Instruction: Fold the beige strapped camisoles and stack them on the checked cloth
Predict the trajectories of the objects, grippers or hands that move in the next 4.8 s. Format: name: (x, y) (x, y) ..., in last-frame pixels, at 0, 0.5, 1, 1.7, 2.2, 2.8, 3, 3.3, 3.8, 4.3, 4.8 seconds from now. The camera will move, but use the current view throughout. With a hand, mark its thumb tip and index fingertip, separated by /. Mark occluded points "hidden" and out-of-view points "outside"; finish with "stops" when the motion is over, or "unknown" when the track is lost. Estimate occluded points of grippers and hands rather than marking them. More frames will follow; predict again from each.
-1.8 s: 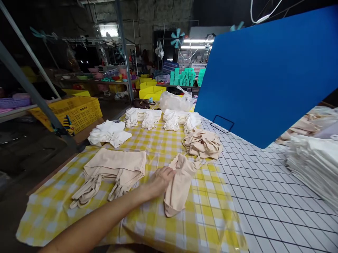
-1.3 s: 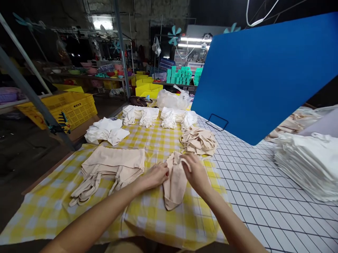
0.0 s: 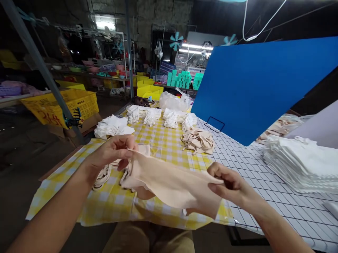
beige strapped camisole: (173, 184) (191, 179) (191, 176) (187, 190) (180, 177) (181, 176) (180, 176) (177, 175) (180, 173) (175, 171) (177, 171)
left hand: (139, 155)/(133, 155) (146, 151)/(140, 155) (148, 149)/(144, 153) (154, 161)/(149, 161) (158, 159)/(161, 157) (164, 183)/(166, 171) (159, 168)/(158, 161) (157, 164)/(157, 164) (171, 174)/(170, 162) (204, 203)/(201, 184) (211, 213)/(204, 188)
right hand: (207, 182)/(212, 182) (231, 176)/(241, 183) (241, 171)/(244, 178) (226, 175)/(231, 177) (204, 168)/(204, 162) (202, 175)/(201, 167) (205, 171)/(206, 173) (202, 169)/(202, 170) (196, 172)/(195, 165) (201, 226)/(203, 225) outside

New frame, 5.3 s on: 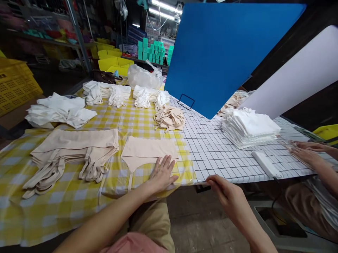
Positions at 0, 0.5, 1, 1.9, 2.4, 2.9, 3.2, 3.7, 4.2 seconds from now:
left hand: (179, 176)/(176, 161) (192, 173)/(194, 183) (177, 163)/(174, 174) (162, 158)/(160, 158) (161, 154)/(162, 156) (160, 154)/(159, 156) (160, 154)/(159, 156) (161, 153)/(161, 156) (156, 162)/(160, 161)
right hand: (209, 182)/(207, 186) (194, 174)/(186, 167) (175, 165)/(172, 163) (170, 155)/(166, 156) (167, 153)/(165, 154) (163, 152)/(161, 153) (163, 152)/(160, 153) (167, 155)/(161, 156) (178, 175)/(174, 173)

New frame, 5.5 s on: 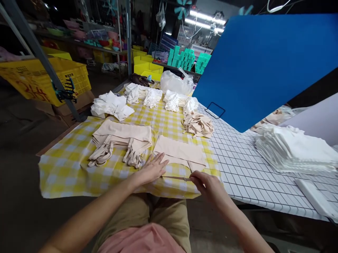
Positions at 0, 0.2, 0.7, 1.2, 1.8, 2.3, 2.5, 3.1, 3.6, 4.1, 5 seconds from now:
beige strapped camisole: (178, 153) (178, 151) (179, 149) (179, 149) (181, 148) (182, 146) (182, 146) (183, 147) (178, 150) (181, 151) (179, 170)
left hand: (167, 170)/(170, 162) (185, 166)/(186, 171) (187, 163)/(185, 173) (169, 154)/(170, 155) (171, 150)/(170, 152) (173, 151)/(169, 152) (173, 150)/(170, 152) (168, 150)/(168, 152) (162, 141)/(166, 140) (165, 137)/(163, 136) (146, 171)/(156, 173)
right hand: (190, 177)/(189, 182) (190, 164)/(188, 171) (183, 163)/(179, 164) (181, 155)/(181, 154) (176, 155)/(174, 155) (178, 151)/(173, 152) (178, 150)/(173, 152) (173, 149)/(168, 151) (192, 160)/(187, 157) (198, 147)/(200, 149) (206, 187)/(201, 184)

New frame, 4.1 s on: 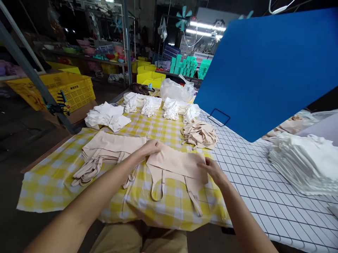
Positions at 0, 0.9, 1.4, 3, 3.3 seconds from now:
beige strapped camisole: (177, 166) (175, 191) (186, 184) (103, 147) (110, 143)
left hand: (159, 150)/(157, 149) (135, 192)/(147, 194) (150, 147)/(151, 149) unknown
right hand: (197, 162)/(200, 164) (206, 215)/(200, 211) (232, 175)/(224, 175) (140, 142)/(144, 147) (143, 139)/(144, 143)

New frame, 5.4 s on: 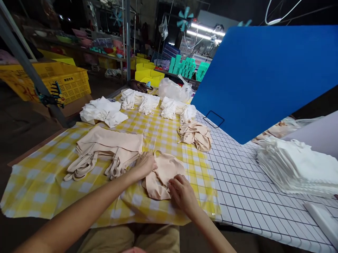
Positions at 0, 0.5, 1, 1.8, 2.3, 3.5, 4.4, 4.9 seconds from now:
beige strapped camisole: (164, 176) (193, 194) (188, 174) (188, 175) (188, 192) (184, 171) (167, 171) (170, 193)
left hand: (157, 165)/(154, 163) (198, 198)/(198, 187) (191, 163)/(186, 167) (177, 147)/(176, 158) (195, 168)/(193, 172) (156, 146)/(150, 151) (144, 181)/(142, 184) (195, 181)/(198, 182)
right hand: (171, 184)/(168, 186) (168, 168)/(164, 159) unknown

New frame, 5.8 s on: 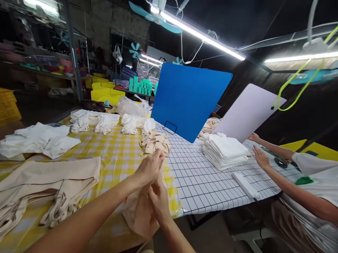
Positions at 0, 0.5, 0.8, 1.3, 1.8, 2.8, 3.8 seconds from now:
beige strapped camisole: (142, 209) (128, 190) (118, 198) (114, 201) (103, 201) (116, 185) (133, 195)
left hand: (162, 157)/(162, 161) (117, 147)/(118, 149) (123, 158)/(123, 161) (112, 159)/(113, 160) (91, 168)/(98, 166) (68, 186)/(61, 192) (69, 164)/(65, 165)
right hand: (150, 185)/(150, 184) (178, 148)/(181, 142) (175, 147)/(173, 143) (123, 189)/(122, 187) (125, 189)/(122, 185) (151, 167)/(156, 166) (190, 158)/(191, 157)

